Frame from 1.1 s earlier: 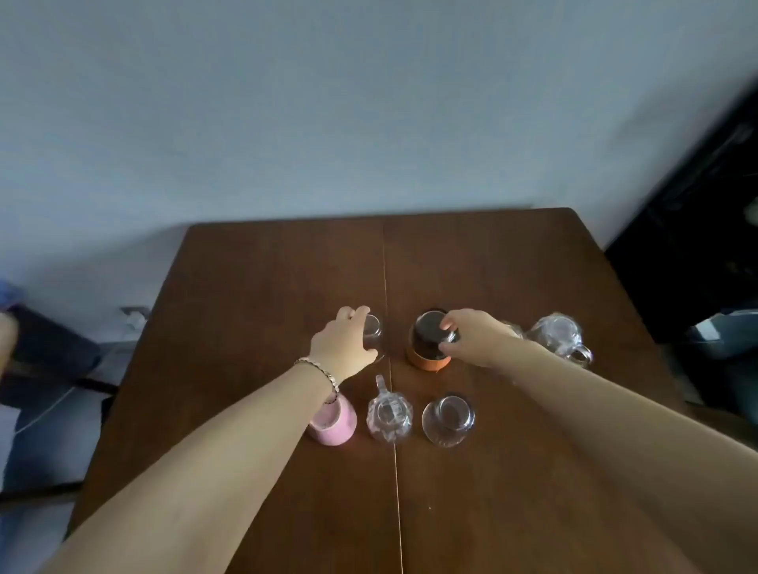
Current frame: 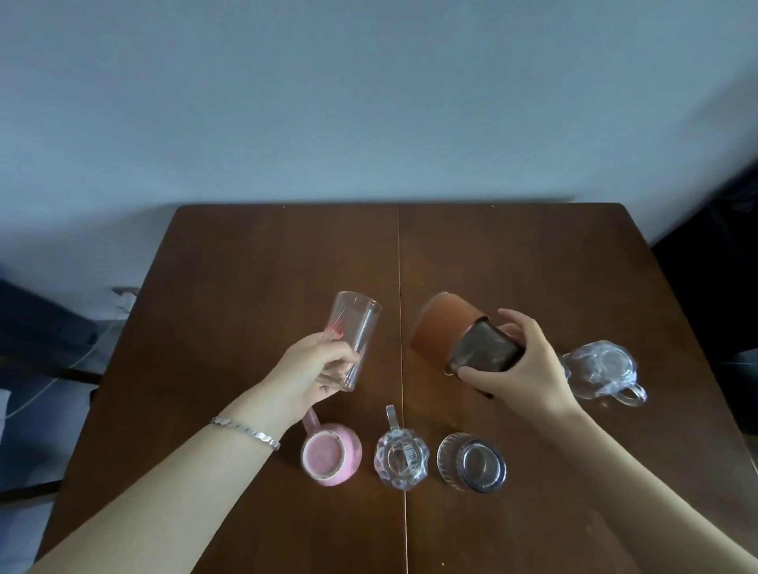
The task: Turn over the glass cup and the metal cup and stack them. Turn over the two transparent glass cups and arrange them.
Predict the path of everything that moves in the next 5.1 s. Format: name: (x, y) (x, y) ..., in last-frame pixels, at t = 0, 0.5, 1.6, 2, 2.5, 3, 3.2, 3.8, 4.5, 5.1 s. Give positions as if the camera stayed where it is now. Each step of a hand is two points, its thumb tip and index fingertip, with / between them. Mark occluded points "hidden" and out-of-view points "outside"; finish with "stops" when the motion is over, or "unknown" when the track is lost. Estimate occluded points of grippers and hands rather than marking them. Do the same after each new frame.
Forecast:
dark cup with orange sleeve: (465, 340) (480, 351) (434, 341) (419, 346) stops
clear faceted glass mug: (546, 376) (546, 376) (546, 376) (546, 376) (533, 377) (574, 369) (597, 374) (537, 363) (506, 364) (496, 366)
clear faceted glass mug: (599, 370) (599, 370) (599, 370) (599, 370) (599, 370) (599, 370) (599, 370) (584, 375) (586, 389) (565, 379)
left hand: (356, 359)/(359, 344) (376, 334)/(349, 302) (445, 381)/(425, 297) (367, 362)/(343, 312) (372, 360)/(346, 312) (541, 356)/(496, 327) (563, 364)/(553, 366) (547, 372)/(502, 320) (511, 394)/(508, 329) (429, 420)/(432, 372)
right hand: (458, 373)/(490, 313) (487, 366)/(470, 365) (414, 388)/(444, 311) (411, 385)/(426, 319) (508, 378)/(510, 325) (553, 404)/(575, 344) (576, 416)/(606, 352) (586, 389)/(585, 348) (573, 409)/(592, 362) (534, 389)/(563, 363)

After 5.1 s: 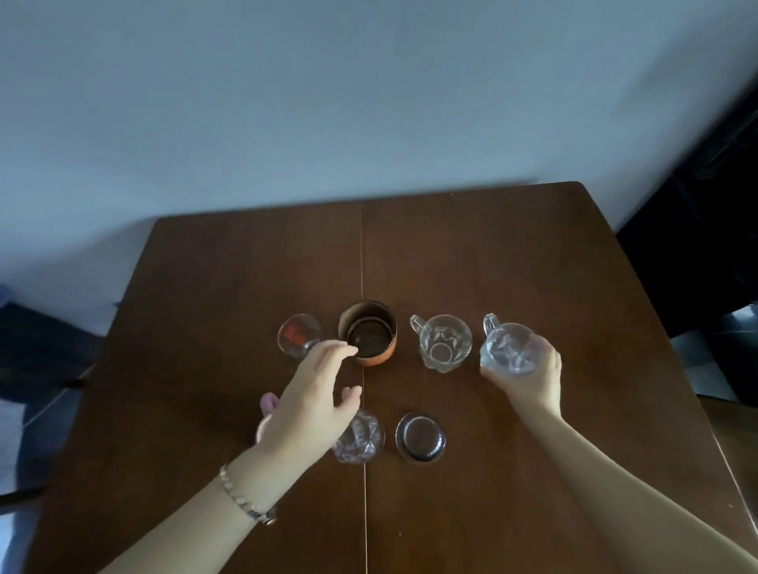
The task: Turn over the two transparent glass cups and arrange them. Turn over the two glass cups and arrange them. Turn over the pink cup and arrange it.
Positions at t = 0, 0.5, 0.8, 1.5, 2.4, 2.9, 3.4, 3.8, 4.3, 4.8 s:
clear faceted glass mug: (358, 437) (358, 437) (363, 431) (386, 418) (345, 439) (386, 398) (399, 405) (390, 409) stops
smoky ribbed glass tumbler: (420, 438) (420, 438) (422, 437) (476, 421) (462, 409) (463, 406) (457, 412) (467, 411) stops
pink ceramic mug: (268, 425) (268, 425) (268, 425) (268, 425) (268, 425) (268, 425) (268, 425) (273, 450) (252, 494) (291, 428)
left hand: (362, 392)/(362, 347) (370, 472)/(345, 404) (373, 448)/(355, 380) (386, 458)/(377, 377) (343, 423)/(347, 464) (389, 420)/(391, 457) (393, 439)/(399, 443) (300, 465)/(269, 403) (253, 515)/(248, 439) (232, 455)/(240, 431)
right hand: (480, 363)/(509, 336) (425, 487)/(437, 412) (412, 473)/(427, 410) (470, 463)/(479, 399) (451, 434)/(450, 374) (453, 435)/(464, 364) (446, 432)/(444, 375) (373, 478)/(371, 454) (310, 527)/(304, 417) (301, 456)/(309, 380)

